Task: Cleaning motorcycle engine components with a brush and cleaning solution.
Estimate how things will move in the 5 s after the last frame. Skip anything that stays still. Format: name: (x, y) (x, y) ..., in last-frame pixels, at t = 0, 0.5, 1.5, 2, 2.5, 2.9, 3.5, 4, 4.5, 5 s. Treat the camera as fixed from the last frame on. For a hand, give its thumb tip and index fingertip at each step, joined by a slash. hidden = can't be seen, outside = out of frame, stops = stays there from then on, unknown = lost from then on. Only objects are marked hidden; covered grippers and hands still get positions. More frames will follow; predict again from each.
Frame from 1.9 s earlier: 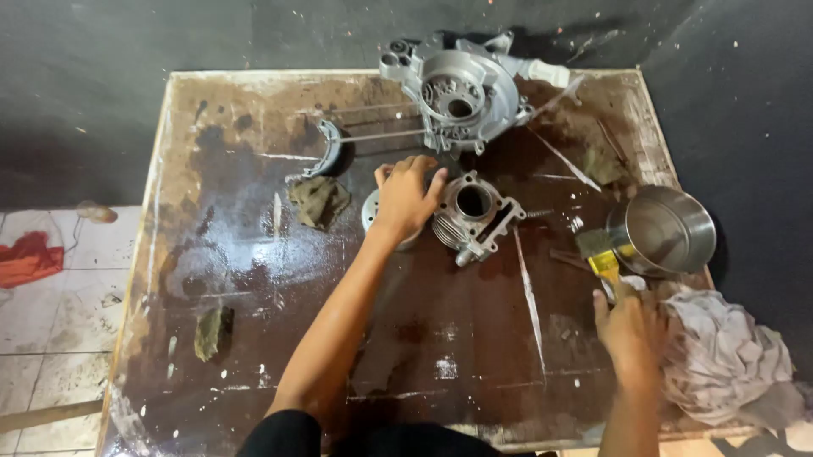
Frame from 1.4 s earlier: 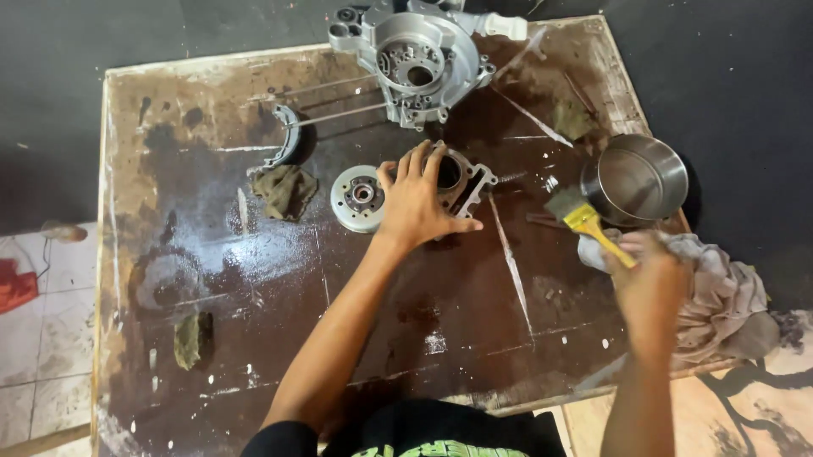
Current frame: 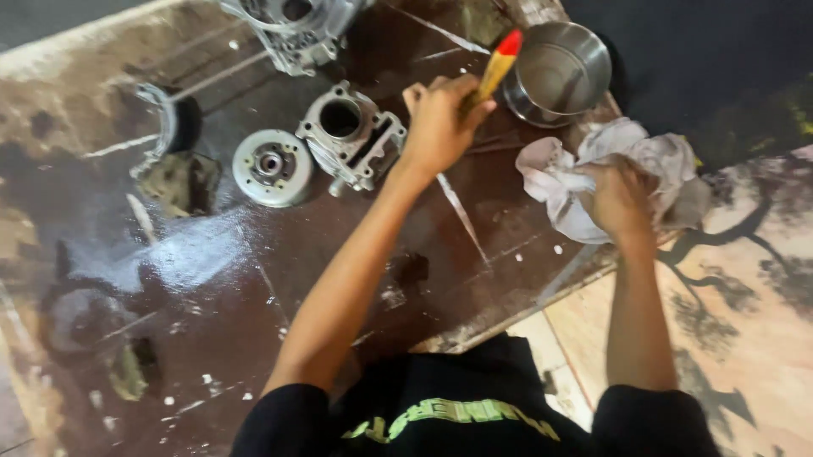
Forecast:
yellow paintbrush with red tip: (490, 79) (555, 113) (561, 51) (576, 51) (609, 44) (597, 55) (584, 59) (564, 45) (386, 135) (381, 103)
finned engine cylinder block: (349, 136) (349, 136) (349, 136) (362, 133) (358, 149) (346, 156) (346, 156) (343, 148) (321, 148) (314, 152)
round silver flywheel: (271, 166) (271, 166) (271, 166) (271, 166) (271, 166) (272, 166) (213, 167) (186, 173) stops
folded dark brown sandpaper strip: (495, 143) (484, 134) (463, 119) (462, 140) stops
left hand: (493, 104)/(485, 95) (525, 144)/(537, 121) (474, 143)/(458, 136) (391, 161)/(356, 113) (349, 184)/(351, 148) (324, 216)/(270, 122) (262, 214)/(192, 121) (378, 198)/(325, 117) (335, 204)/(286, 116) (370, 203)/(298, 137)
right hand: (586, 201)/(589, 169) (529, 128)/(528, 96) (544, 85)/(554, 70) (559, 80)/(564, 71) (607, 42)/(620, 28) (584, 61)/(598, 45) (571, 63)/(588, 45) (553, 57)/(566, 34) (375, 146)/(367, 137) (367, 113)/(364, 99)

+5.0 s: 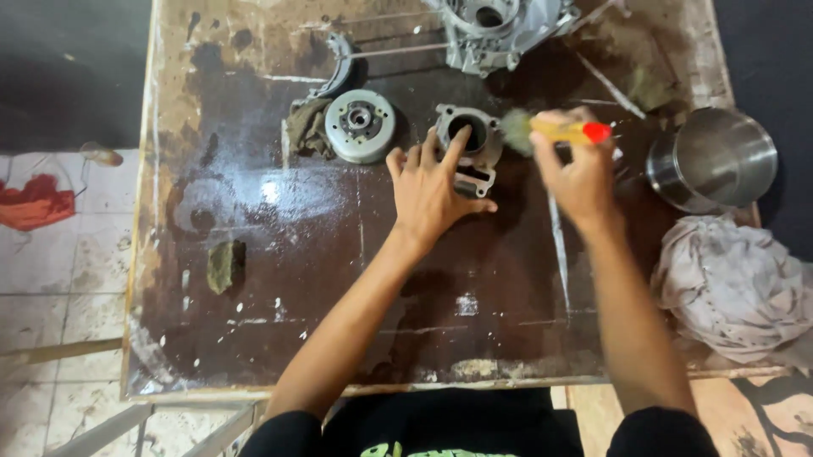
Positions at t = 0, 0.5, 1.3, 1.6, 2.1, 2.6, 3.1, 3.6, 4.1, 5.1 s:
yellow paintbrush with red tip: (554, 131) (540, 140) (547, 137) (543, 110) (525, 133) (534, 154) (529, 148) (491, 171) (543, 165) (655, 131)
finned engine cylinder block: (465, 150) (475, 153) (471, 166) (472, 156) (469, 162) (472, 163) (459, 152) (452, 154) (471, 168) (462, 165)
left hand: (492, 214)/(461, 132) (464, 191)/(466, 156) (475, 224)/(480, 119) (498, 214)/(467, 114) (503, 205)/(454, 122) (476, 209)/(460, 154) (473, 191)/(453, 175) (452, 199)/(460, 138) (472, 223)/(480, 131) (470, 190)/(474, 140)
right hand: (535, 135)/(540, 122) (530, 142)/(532, 133) (519, 144)/(521, 141) (511, 124)/(513, 126) (497, 147)/(504, 144) (506, 162)/(508, 163) (499, 166)/(508, 166) (475, 179)/(481, 181) (519, 168)/(524, 164) (625, 120)/(633, 104)

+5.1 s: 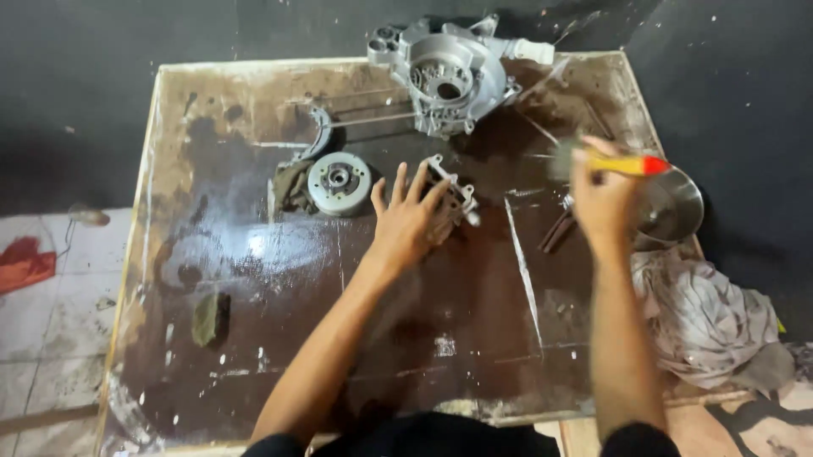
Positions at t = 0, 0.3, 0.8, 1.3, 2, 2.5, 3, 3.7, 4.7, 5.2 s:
yellow paintbrush with red tip: (607, 163) (493, 145) (484, 140) (475, 137) (467, 172) (486, 145) (483, 150) (494, 149) (495, 159) (494, 157)
finned engine cylinder block: (441, 197) (428, 173) (428, 185) (425, 188) (425, 190) (426, 183) (422, 180) (426, 178) (423, 189) (421, 186)
left hand: (450, 219)/(450, 174) (419, 205)/(418, 169) (445, 218)/(412, 200) (437, 230)/(402, 197) (440, 227)/(404, 198) (443, 224)/(411, 197) (466, 212)/(433, 171) (468, 208)/(440, 186) (411, 222)/(425, 188) (440, 225)/(414, 189)
right hand: (580, 154)/(586, 141) (466, 149)/(467, 148) (459, 152)/(460, 151) (453, 143)/(456, 139) (445, 185)/(448, 184) (462, 141)/(466, 143) (454, 157)/(457, 154) (462, 156)/(463, 158) (464, 165)/(464, 164) (462, 151)/(465, 145)

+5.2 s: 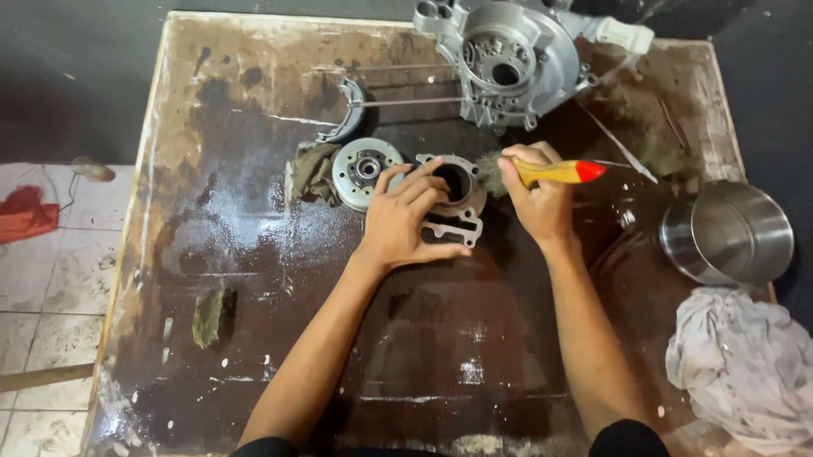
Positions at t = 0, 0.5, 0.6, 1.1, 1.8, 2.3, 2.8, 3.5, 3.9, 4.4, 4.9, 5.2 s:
yellow paintbrush with red tip: (541, 173) (546, 222) (549, 217) (506, 177) (535, 147) (534, 153) (529, 160) (574, 152) (492, 124) (508, 109) (550, 113) (720, 160)
finned engine cylinder block: (448, 199) (449, 203) (449, 202) (437, 197) (448, 195) (444, 208) (434, 196) (438, 196) (441, 190) (434, 191) (452, 187) (461, 184)
left hand: (467, 249)/(440, 202) (464, 252)/(443, 201) (466, 254)/(445, 205) (469, 242)/(434, 194) (459, 262)/(460, 204) (424, 257)/(434, 216) (466, 256)/(456, 219) (428, 165)/(424, 183) (411, 161)/(407, 190) (404, 159)/(402, 186) (494, 210)/(426, 134) (483, 203)/(444, 136)
right hand: (502, 161)/(507, 154) (506, 205)/(508, 196) (505, 200)/(509, 191) (465, 195)/(467, 191) (493, 150)/(494, 151) (487, 162)/(491, 159) (494, 165)/(503, 158) (517, 150)/(518, 152) (457, 144)/(466, 136) (475, 123)/(485, 119) (499, 125)/(506, 132) (679, 148)/(678, 147)

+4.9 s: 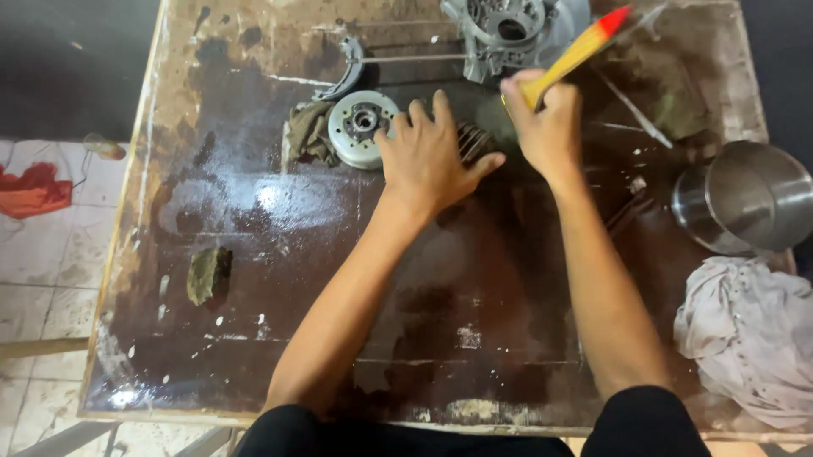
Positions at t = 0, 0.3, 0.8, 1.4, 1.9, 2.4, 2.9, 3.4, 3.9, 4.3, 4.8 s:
yellow paintbrush with red tip: (556, 70) (732, 109) (786, 199) (702, 112) (573, 122) (553, 124) (555, 109) (531, 87) (570, 84) (552, 90) (553, 87)
finned engine cylinder block: (457, 146) (467, 146) (478, 166) (463, 181) (440, 182) (441, 182) stops
left hand: (500, 169)/(431, 92) (488, 164)/(449, 97) (466, 165)/(470, 110) (438, 188)/(443, 135) (422, 204)/(417, 150) (421, 185)/(429, 144) (418, 176)/(429, 135) stops
right hand: (505, 83)/(512, 92) (689, 99)/(689, 99) (755, 204)/(771, 207) (660, 107)/(661, 100) (522, 132)/(532, 131) (493, 128)/(504, 122) (497, 87)/(508, 83) (478, 112)/(485, 109) (513, 77)/(513, 77) (501, 91)/(500, 90) (497, 83)/(505, 79)

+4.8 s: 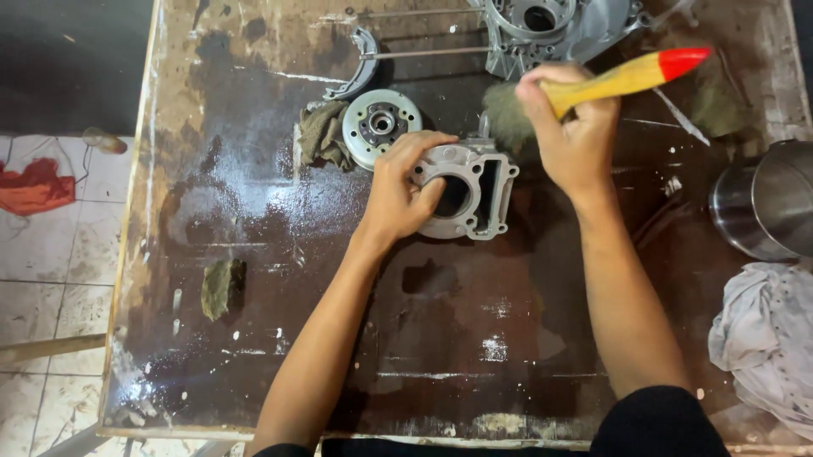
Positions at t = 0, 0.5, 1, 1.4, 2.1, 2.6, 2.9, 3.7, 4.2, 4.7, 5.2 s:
yellow paintbrush with red tip: (591, 89) (512, 121) (482, 274) (468, 201) (500, 77) (452, 134) (457, 134) (452, 96) (452, 96) (462, 103) (525, 111)
finned engine cylinder block: (462, 188) (460, 184) (466, 177) (443, 177) (456, 176) (454, 190) (454, 186) (464, 186) (468, 180) (466, 187) (456, 183)
large white rag: (765, 340) (765, 340) (765, 340) (765, 340) (765, 340) (765, 340) (765, 340) (765, 340) (799, 336) (631, 373) (631, 371)
left hand: (437, 182)/(448, 139) (436, 177)/(447, 135) (437, 174)/(451, 134) (437, 171)/(439, 130) (429, 171)/(435, 129) (430, 172)/(428, 130) (427, 169)/(431, 132) (445, 157)/(440, 137) (445, 153)/(445, 132) (444, 157)/(443, 138) (453, 167)/(434, 128)
right hand: (525, 85)/(534, 80) (472, 126)/(484, 119) (464, 243)/(466, 229) (423, 177)/(435, 157) (464, 96)/(480, 93) (424, 141)/(437, 130) (425, 146)/(441, 144) (466, 142)/(509, 109) (747, 333)/outside (612, 357)/(633, 278) (474, 139)/(482, 113)

